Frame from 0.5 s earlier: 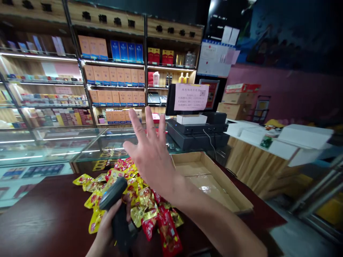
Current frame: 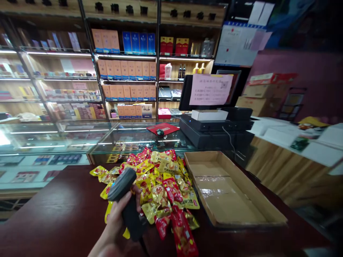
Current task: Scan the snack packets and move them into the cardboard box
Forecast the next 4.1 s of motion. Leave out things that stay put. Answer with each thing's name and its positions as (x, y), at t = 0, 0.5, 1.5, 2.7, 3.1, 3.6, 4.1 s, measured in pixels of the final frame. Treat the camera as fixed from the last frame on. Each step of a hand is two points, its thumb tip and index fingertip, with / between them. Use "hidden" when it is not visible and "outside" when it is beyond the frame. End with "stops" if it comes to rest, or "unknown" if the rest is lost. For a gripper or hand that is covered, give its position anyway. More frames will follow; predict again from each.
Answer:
dark gray barcode scanner: (127, 196) (131, 195) (184, 178) (180, 166) (175, 170) (168, 177) (167, 183)
pale yellow snack packet: (161, 177) (164, 177) (170, 177) (166, 168) (162, 175) (156, 153) (158, 158)
left hand: (133, 192)/(138, 190) (138, 191)/(142, 190) (170, 175)/(170, 171) (164, 167)/(159, 157) (162, 168)/(162, 167) (158, 152)/(155, 151) (159, 158)/(157, 156)

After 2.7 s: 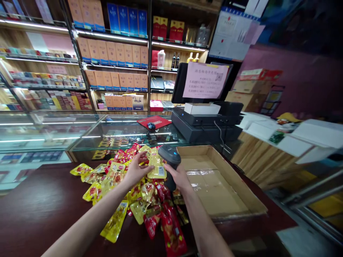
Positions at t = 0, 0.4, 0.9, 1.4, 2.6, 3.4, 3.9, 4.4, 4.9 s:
dark gray barcode scanner: (170, 163) (165, 168) (158, 175) (157, 181) (174, 171) (273, 193) (188, 178) (150, 187) (149, 182)
pale yellow snack packet: (156, 165) (151, 172) (146, 148) (147, 154) (153, 159) (222, 190) stops
left hand: (154, 165)/(149, 153) (152, 165)/(152, 164) (148, 148)/(145, 146) (148, 155)/(147, 152) (155, 159)/(152, 157) (215, 158)/(219, 171) (150, 149)/(158, 157) (113, 177)/(120, 175) (124, 180)/(123, 173)
right hand: (164, 164)/(163, 159) (160, 171)/(160, 163) (150, 173)/(154, 171) (148, 181)/(150, 187) (166, 170)/(166, 165) (260, 185)/(258, 181) (180, 175)/(178, 172) (142, 184)/(141, 180) (141, 181)/(140, 176)

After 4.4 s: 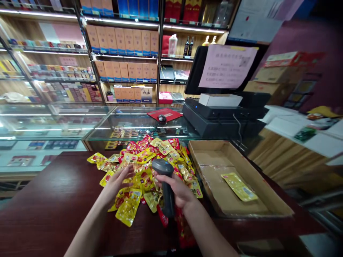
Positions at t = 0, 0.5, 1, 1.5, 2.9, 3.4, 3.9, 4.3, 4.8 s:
dark gray barcode scanner: (165, 180) (164, 175) (173, 161) (180, 164) (171, 169) (194, 164) (283, 199) (255, 188) (166, 178)
bright yellow snack packet: hidden hidden (154, 161) (163, 159) (164, 141) (171, 150) (232, 177) (236, 185) (242, 196)
left hand: (129, 168)/(134, 166) (139, 171)/(137, 165) (163, 167)/(161, 148) (167, 157)/(166, 143) (165, 141)/(160, 140) (172, 150)/(166, 148) (233, 165)/(238, 173) (203, 157)/(208, 162) (131, 165)/(138, 166)
right hand: (157, 176)/(156, 172) (157, 174)/(154, 168) (169, 159)/(164, 153) (175, 163)/(172, 157) (161, 167)/(164, 171) (184, 164)/(184, 159) (269, 190)/(261, 181) (245, 184)/(238, 176) (158, 183)/(156, 175)

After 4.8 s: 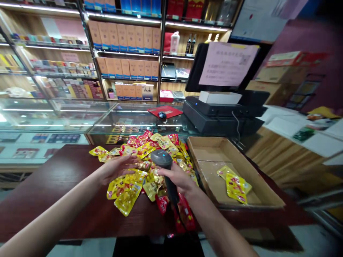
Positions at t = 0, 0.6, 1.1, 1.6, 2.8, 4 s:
dark gray barcode scanner: (165, 168) (152, 176) (163, 167) (185, 159) (175, 172) (215, 160)
small yellow snack packet: (135, 177) (134, 177) (142, 160) (169, 151) (164, 143) (187, 152)
left hand: (132, 155)/(138, 158) (129, 174)/(129, 168) (145, 154)/(144, 149) (170, 141)/(170, 145) (164, 142)/(159, 143) (182, 138)/(186, 147)
right hand: (157, 172)/(155, 165) (145, 179)/(144, 177) (157, 171)/(154, 166) (179, 158)/(176, 153) (165, 171)/(166, 172) (207, 157)/(205, 153)

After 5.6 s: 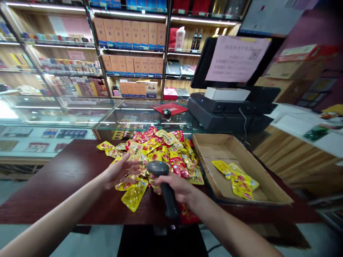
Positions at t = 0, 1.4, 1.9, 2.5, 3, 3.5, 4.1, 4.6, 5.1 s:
dark gray barcode scanner: (162, 180) (188, 153) (183, 163) (183, 167) (183, 166) (220, 154) (263, 160) (212, 164) (194, 171)
long yellow snack packet: (135, 195) (167, 141) (170, 137) (167, 138) (167, 138) (185, 148) (208, 160) stops
left hand: (131, 154)/(140, 163) (169, 138)/(167, 138) (175, 135)/(168, 134) (171, 134)/(166, 135) (171, 136)/(168, 135) unknown
right hand: (156, 182)/(153, 177) (180, 151)/(181, 148) (172, 161)/(173, 158) (172, 164)/(172, 165) (173, 164)/(174, 163) (213, 151)/(210, 146) (252, 156)/(249, 151) (205, 163)/(203, 160) (186, 168)/(186, 165)

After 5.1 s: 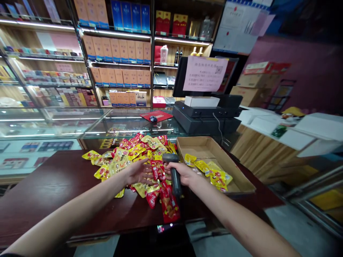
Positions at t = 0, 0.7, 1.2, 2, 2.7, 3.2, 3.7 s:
dark gray barcode scanner: (174, 170) (163, 159) (158, 157) (156, 161) (167, 155) (209, 158) (231, 163)
red snack packet: (157, 170) (148, 159) (144, 140) (148, 141) (149, 144) (189, 150) (214, 173)
left hand: (149, 159)/(154, 166) (149, 158)/(152, 158) (145, 140)/(144, 140) (148, 142)/(145, 141) (150, 144)/(149, 144) (183, 139)/(188, 147) (199, 142)/(202, 153)
right hand: (167, 168)/(167, 166) (157, 158)/(156, 155) (149, 159)/(150, 157) (147, 162)/(149, 161) (160, 157)/(161, 154) (202, 155)/(201, 151) (223, 158)/(222, 155)

